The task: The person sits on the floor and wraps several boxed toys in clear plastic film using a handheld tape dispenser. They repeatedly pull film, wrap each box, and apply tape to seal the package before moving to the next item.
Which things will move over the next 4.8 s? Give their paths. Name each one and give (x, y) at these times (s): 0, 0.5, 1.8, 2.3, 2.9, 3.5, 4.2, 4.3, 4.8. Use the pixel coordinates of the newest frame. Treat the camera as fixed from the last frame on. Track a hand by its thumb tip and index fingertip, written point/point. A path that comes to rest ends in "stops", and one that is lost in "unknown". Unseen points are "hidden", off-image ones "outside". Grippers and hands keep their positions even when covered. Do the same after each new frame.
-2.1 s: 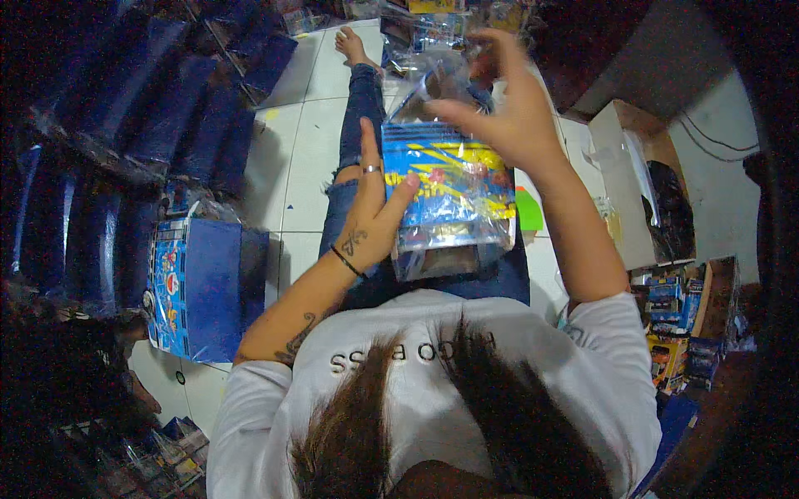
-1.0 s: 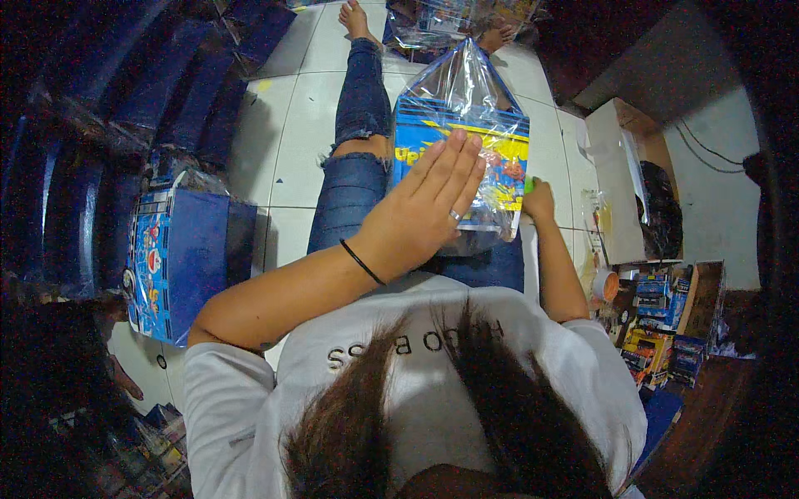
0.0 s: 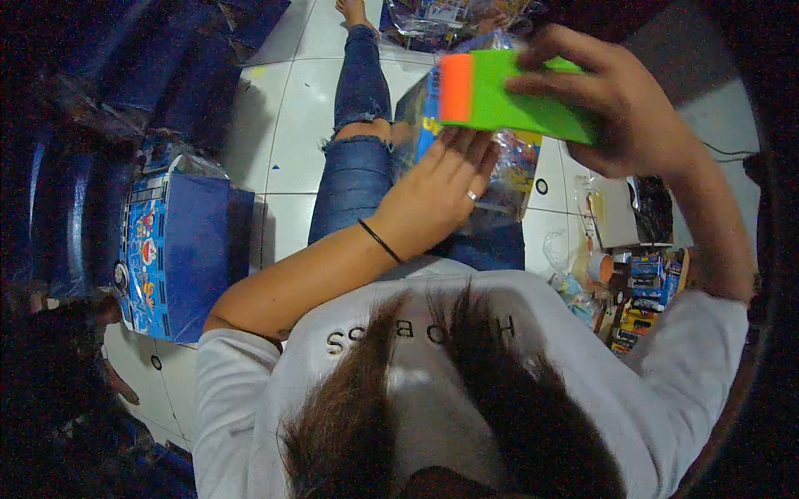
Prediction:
plastic-wrapped yellow and blue toy truck: (472, 156) (455, 151) (401, 74) (400, 113) (399, 114) (395, 108) (382, 117) stops
green and orange tape dispenser: (512, 94) (605, 182) (535, 197) stops
left hand: (464, 188)/(487, 145) (441, 198)/(467, 152) (450, 178)/(456, 124) (418, 240)/(429, 202) (352, 135)/(344, 130) (365, 61)/(367, 72) (365, 57)/(372, 69) (369, 61)/(366, 68) (374, 59)/(376, 70)
right hand: (571, 132)/(530, 87) (574, 209)/(558, 189) (452, 25)/(418, 33) (428, 62)/(392, 28) (403, 76)/(394, 57) (377, 47)/(375, 34) (389, 63)/(387, 51) (390, 67)/(387, 55) (390, 67)/(393, 51)

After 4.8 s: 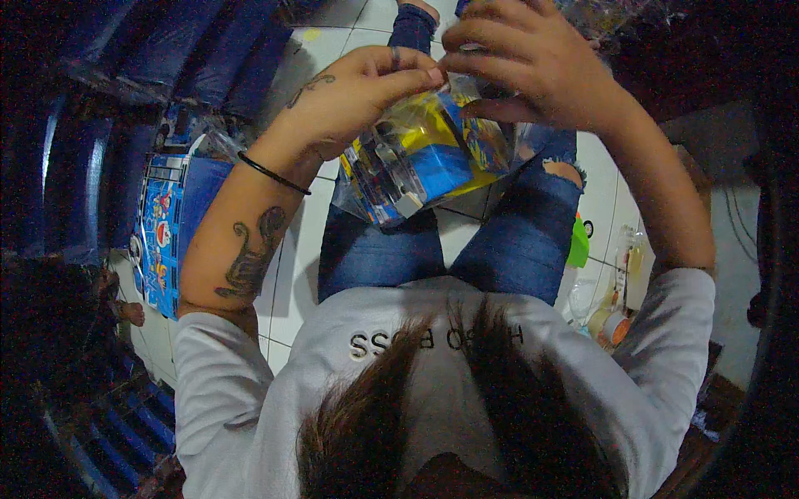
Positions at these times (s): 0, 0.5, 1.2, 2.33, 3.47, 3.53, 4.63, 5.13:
plastic-wrapped yellow and blue toy truck: (437, 150) (436, 156) (439, 150) (455, 152) (462, 147) (463, 147) (443, 163) (468, 147)
left hand: (445, 76)/(444, 86) (449, 87)/(447, 95) (407, 138)/(394, 124) (422, 132)/(411, 125) (440, 129)/(434, 122) (438, 133)/(432, 126) (441, 123)/(432, 121) (438, 144)/(436, 135)
right hand: (464, 93)/(472, 72) (472, 94)/(469, 81) (473, 115)/(465, 102) (478, 112)/(474, 98) (506, 98)/(509, 84) (499, 105)/(501, 89) (483, 132)/(464, 115) (509, 114)/(507, 97)

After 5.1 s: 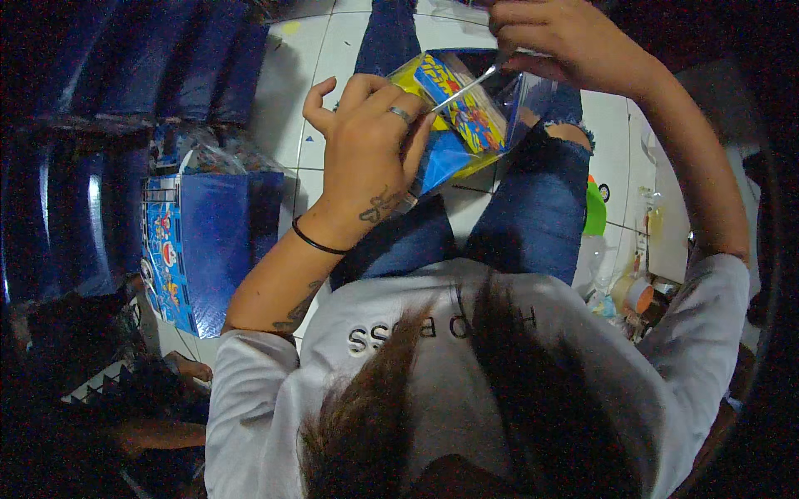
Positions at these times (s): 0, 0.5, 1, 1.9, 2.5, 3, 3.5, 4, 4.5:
plastic-wrapped yellow and blue toy truck: (459, 122) (437, 135) (440, 142) (430, 133) (449, 126) (466, 118) (468, 118) (478, 130) (482, 125)
green and orange tape dispenser: (595, 207) (595, 207) (595, 207) (595, 207) (595, 207) (595, 207) (649, 174) (403, 90) (412, 63)
left hand: (427, 123)/(422, 114) (412, 158)/(395, 135) (422, 107)/(416, 110) (395, 163)/(389, 154) (391, 162)/(390, 153) (443, 204)/(434, 144) (453, 204)/(451, 145) (455, 201)/(457, 158) (460, 205)/(469, 167)
right hand: (499, 81)/(494, 62) (480, 123)/(461, 108) (473, 123)/(449, 104) (484, 110)/(462, 89) (436, 189)/(418, 156) (532, 163)/(544, 125) (665, 169)/(666, 167) (381, 36)/(392, 17) (404, 46)/(394, 21)

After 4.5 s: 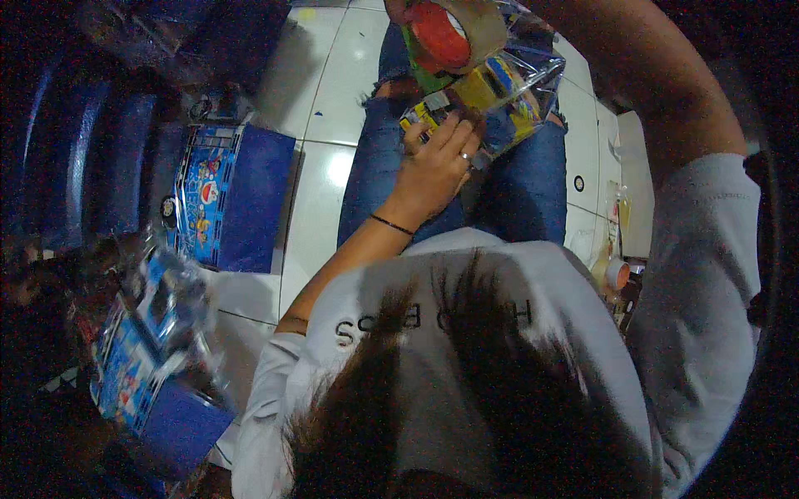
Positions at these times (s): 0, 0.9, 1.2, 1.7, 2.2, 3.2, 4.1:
plastic-wrapped yellow and blue toy truck: (487, 100) (508, 107) (524, 90) (543, 64) (528, 70) (208, 213) (250, 160)
green and orange tape dispenser: (447, 40) (505, 179) (563, 173) (588, 184) stops
plastic-wrapped yellow and blue toy truck: hidden hidden hidden hidden outside outside (636, 13)
left hand: (463, 169)/(476, 132) (465, 156)/(477, 105) (467, 150)/(491, 123) (472, 137)/(448, 55) outside (190, 298)/(172, 302) (431, 11)/outside
right hand: (438, 29)/(427, 12) (507, 217)/(511, 178) (577, 193)/(582, 161) (571, 116)/(616, 109) (552, 69)/(529, 60) (273, 203)/(266, 182) unknown

